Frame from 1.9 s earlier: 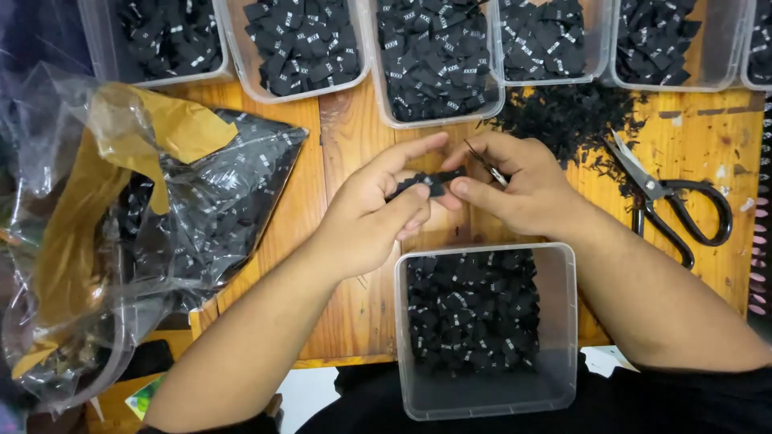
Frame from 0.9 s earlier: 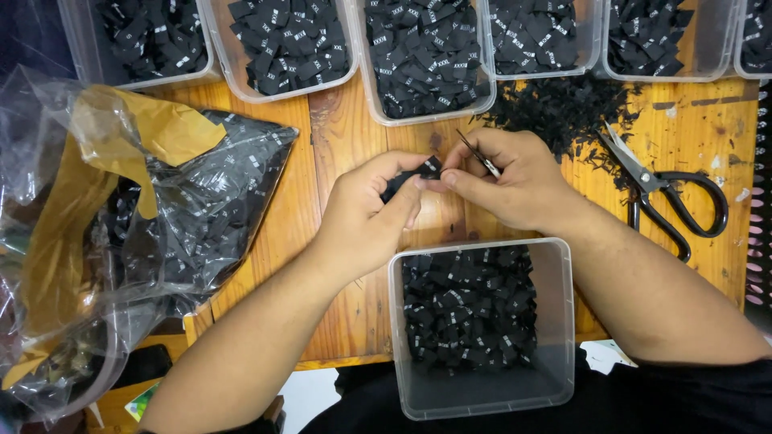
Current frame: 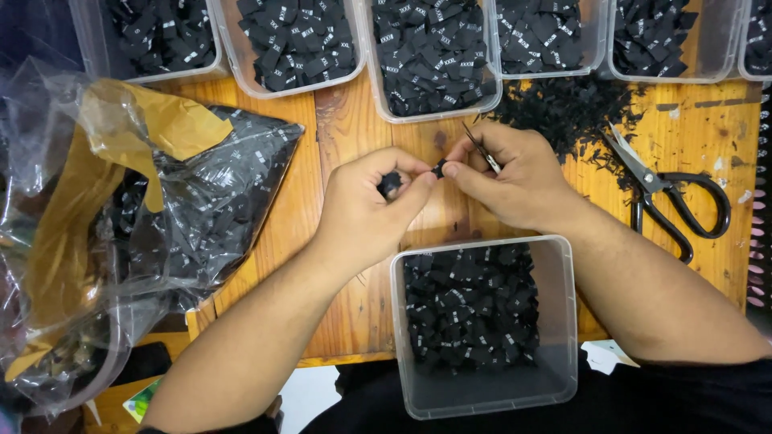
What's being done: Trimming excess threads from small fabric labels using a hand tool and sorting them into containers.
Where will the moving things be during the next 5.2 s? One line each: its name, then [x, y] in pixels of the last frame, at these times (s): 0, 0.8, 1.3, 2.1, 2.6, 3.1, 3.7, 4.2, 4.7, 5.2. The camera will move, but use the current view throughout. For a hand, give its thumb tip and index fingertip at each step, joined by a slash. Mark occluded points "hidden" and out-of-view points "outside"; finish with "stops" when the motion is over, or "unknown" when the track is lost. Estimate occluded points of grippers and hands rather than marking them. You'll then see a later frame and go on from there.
small thread snips: [487, 157] [502, 148] [476, 168] [495, 155] [469, 152] [452, 163] [450, 164] [452, 160] [451, 165] [485, 156]
bunch of black fabric labels: [390, 183] [213, 126] [364, 172] [383, 176] [378, 177] [377, 180] [379, 182] [378, 182] [382, 184] [392, 185]
left hand: [431, 179]/[432, 176] [234, 83]/[245, 69] [400, 170]/[411, 166] [431, 170]/[433, 163] [426, 167]/[430, 156] [423, 168]/[425, 157] [426, 169]/[428, 157] [428, 170]/[429, 156] [429, 174]/[433, 159] [440, 171]/[446, 156]
right hand: [447, 165]/[448, 161] [479, 151]/[479, 124] [466, 180]/[462, 159] [455, 169]/[456, 158] [472, 163]/[452, 176] [456, 162]/[450, 186] [456, 163]/[449, 187] [462, 159]/[458, 189] [458, 159]/[457, 190] [441, 174]/[440, 153]

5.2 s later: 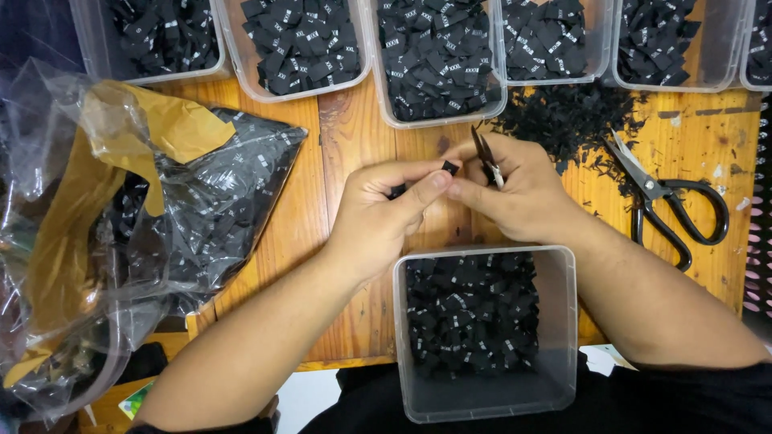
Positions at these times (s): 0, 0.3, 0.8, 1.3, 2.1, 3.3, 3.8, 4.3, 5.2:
small thread snips: [490, 163] [486, 174] [493, 162] [484, 166] [482, 166] [465, 183] [464, 181] [476, 175] [462, 178]
small black fabric label: [450, 169] [446, 184] [454, 173] [450, 179] [437, 168] [446, 176] [446, 176] [446, 179] [441, 175]
left hand: [445, 178]/[451, 162] [454, 196]/[453, 173] [445, 183]/[441, 170] [444, 190]/[449, 186] [438, 176]/[445, 184] [442, 187]/[452, 187] [444, 186]/[454, 185] [448, 186]/[454, 191] [441, 181]/[451, 180]
right hand: [445, 180]/[444, 158] [453, 192]/[458, 187] [457, 182]/[457, 171] [455, 187]/[457, 180] [467, 176]/[457, 176] [466, 184]/[456, 201] [468, 180]/[462, 204] [467, 175]/[459, 185] [469, 177]/[465, 200]

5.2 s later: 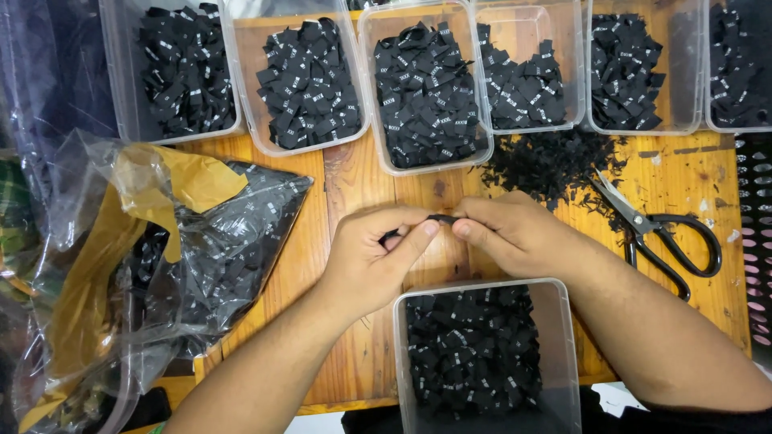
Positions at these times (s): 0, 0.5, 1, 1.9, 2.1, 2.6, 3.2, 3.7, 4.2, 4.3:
left hand: [434, 223]/[444, 223] [434, 226]/[442, 223] [437, 225]/[445, 228] [442, 232]/[446, 238] [440, 231]/[447, 237] [442, 234]/[445, 243] [441, 234]/[445, 245] [439, 235]/[443, 244] [441, 229]/[448, 234] [439, 227]/[445, 229]

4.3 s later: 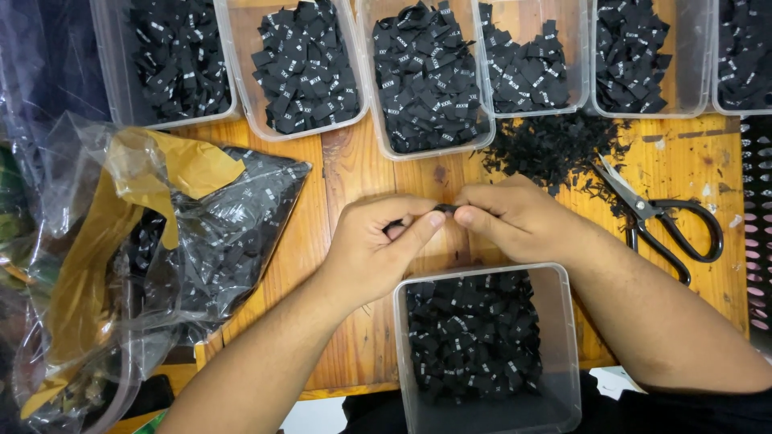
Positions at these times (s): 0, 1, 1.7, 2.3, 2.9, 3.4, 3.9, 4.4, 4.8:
small thread snips: [457, 209] [456, 192] [476, 196] [478, 201] [453, 197] [477, 200] [472, 207] [456, 199] [451, 206]
bunch of black fabric labels: [393, 225] [180, 138] [398, 219] [405, 221] [389, 215] [404, 224] [400, 225] [386, 212] [389, 221]
small black fabric label: hidden hidden [425, 209] [440, 210] [420, 198] [439, 211] [443, 220] [427, 198] [432, 203]
left hand: [441, 213]/[447, 215] [160, 116]/[129, 74] [423, 218]/[437, 204] [437, 216]/[444, 214] [417, 202]/[423, 200] [437, 216]/[441, 215] [442, 222]/[449, 216] [425, 197]/[429, 189] [430, 207]/[435, 200]
right hand: [463, 205]/[459, 227] [464, 199]/[454, 215] [466, 207]/[452, 204] [448, 215]/[449, 210] [454, 200]/[442, 213] [449, 216]/[450, 209] [447, 220]/[452, 215] [459, 205]/[455, 220] [454, 212]/[457, 226]

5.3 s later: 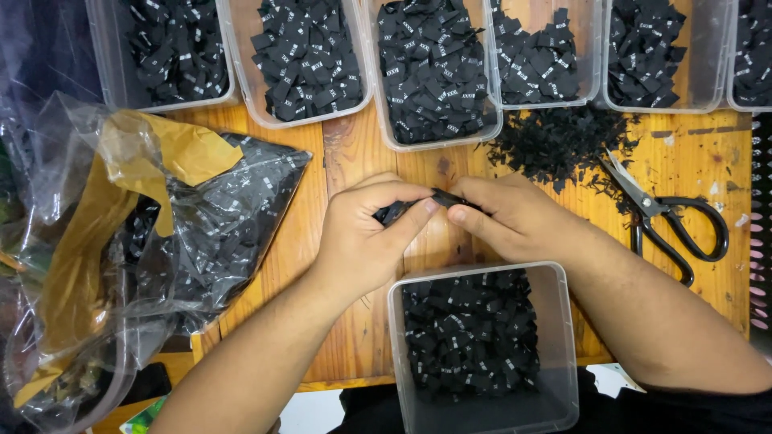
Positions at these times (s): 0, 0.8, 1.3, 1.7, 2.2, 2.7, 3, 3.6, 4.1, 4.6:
small thread snips: [455, 200] [454, 201] [453, 199] [451, 197] [490, 182] [483, 185] [497, 185] [516, 163] [476, 185] [451, 192]
bunch of black fabric labels: [391, 212] [392, 212] [391, 211] [390, 211] [393, 214] [383, 210] [392, 206] [419, 201] [391, 208] [390, 209]
left hand: [433, 202]/[438, 198] [435, 203]/[437, 200] [435, 203]/[436, 200] [432, 201]/[436, 198] [431, 197]/[444, 191] [415, 200]/[440, 193] [421, 198]/[444, 193] [413, 219]/[444, 192] [418, 196]/[430, 188] [425, 189]/[433, 187]
right hand: [452, 205]/[459, 219] [454, 205]/[455, 218] [454, 204]/[454, 217] [459, 200]/[459, 219] [453, 202]/[455, 188] [451, 200]/[452, 195] [456, 192]/[461, 191] [473, 157]/[471, 143] [470, 188]/[457, 189] [456, 195]/[451, 207]

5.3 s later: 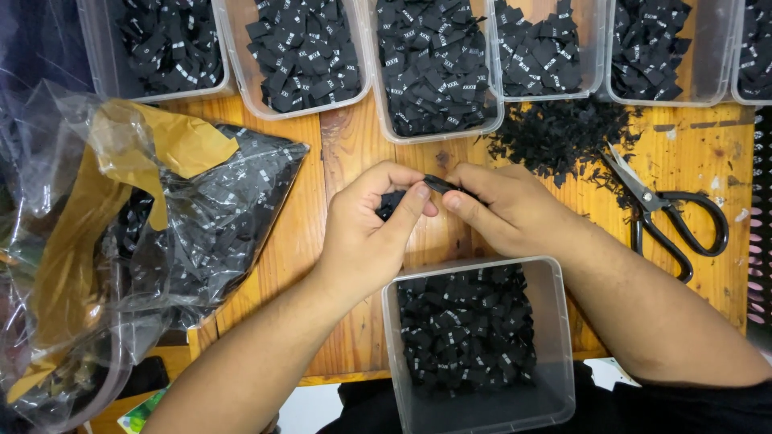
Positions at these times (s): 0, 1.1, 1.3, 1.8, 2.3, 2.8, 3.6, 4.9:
small thread snips: [449, 187] [460, 178] [483, 181] [501, 163] [489, 168] [495, 184] [482, 188] [443, 182]
bunch of black fabric labels: [390, 204] [391, 205] [394, 206] [385, 200] [343, 181] [384, 204] [403, 208] [381, 194]
small black fabric label: [429, 182] [435, 187] [438, 192] [445, 177] [406, 150] hidden hidden hidden
small black fabric label: hidden hidden hidden hidden hidden hidden [432, 202] [424, 175]
left hand: [422, 183]/[432, 185] [429, 187]/[436, 187] [442, 199]/[440, 183] [423, 187]/[428, 179] [393, 157]/[390, 153] [383, 197]/[410, 133] [429, 204]/[447, 172] [415, 179]/[416, 170]
right hand: [452, 190]/[450, 203] [458, 180]/[452, 194] [453, 190]/[450, 186] [467, 167]/[463, 165] [450, 175]/[439, 161] [445, 184]/[435, 163] [440, 203]/[442, 194] [448, 193]/[444, 199]

